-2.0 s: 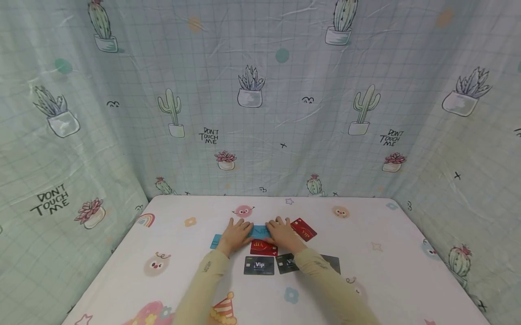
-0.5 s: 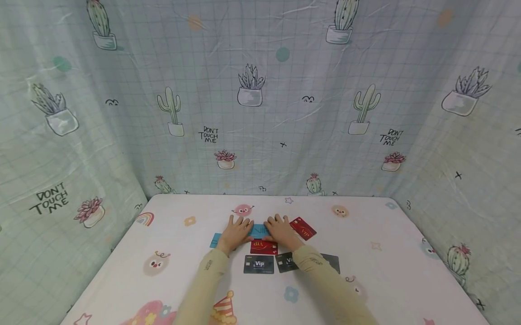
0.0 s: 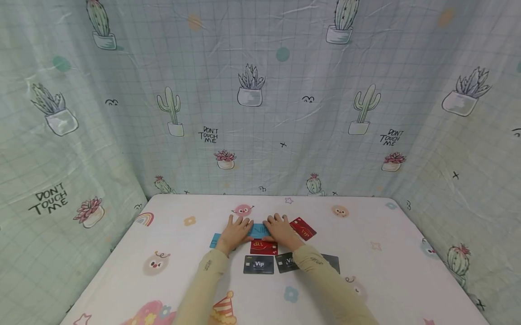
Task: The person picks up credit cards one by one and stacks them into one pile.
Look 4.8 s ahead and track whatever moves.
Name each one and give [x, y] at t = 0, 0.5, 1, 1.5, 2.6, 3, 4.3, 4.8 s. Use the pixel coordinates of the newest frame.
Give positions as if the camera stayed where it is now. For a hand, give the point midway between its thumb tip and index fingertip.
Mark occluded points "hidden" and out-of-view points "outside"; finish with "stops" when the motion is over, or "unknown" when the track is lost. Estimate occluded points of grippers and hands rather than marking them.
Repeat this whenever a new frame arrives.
blue VIP card: [259, 231] [259, 230] [260, 230] [260, 231] [263, 240] [263, 248] [264, 254] [263, 257]
left hand: [252, 231] [251, 231] [251, 231] [253, 232] [255, 242] [255, 250] [253, 256] [252, 258]
right hand: [261, 231] [260, 231] [261, 231] [261, 231] [264, 243] [266, 250] [267, 254] [268, 257]

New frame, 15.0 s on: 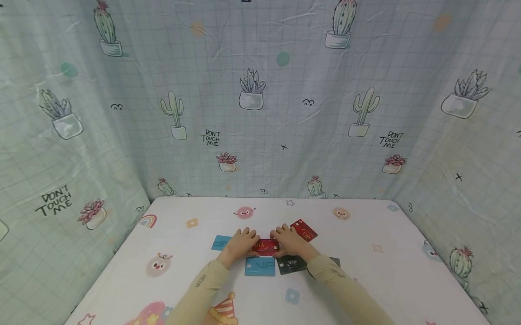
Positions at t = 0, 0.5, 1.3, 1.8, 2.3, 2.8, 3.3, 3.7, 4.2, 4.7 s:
red VIP card: [265, 247] [265, 247] [266, 246] [267, 247] [268, 247] [269, 247] [267, 252] [265, 257] [263, 261] [262, 263]
left hand: [258, 249] [258, 249] [259, 249] [259, 249] [260, 249] [261, 248] [259, 253] [257, 259] [255, 263] [253, 266]
right hand: [270, 250] [270, 250] [271, 248] [271, 248] [272, 249] [273, 249] [271, 254] [268, 259] [267, 263] [266, 266]

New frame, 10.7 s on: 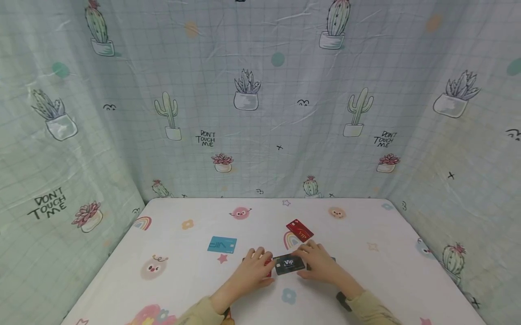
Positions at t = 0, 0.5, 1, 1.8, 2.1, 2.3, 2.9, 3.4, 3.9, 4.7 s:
left hand: [274, 272] [284, 271] [286, 265] stops

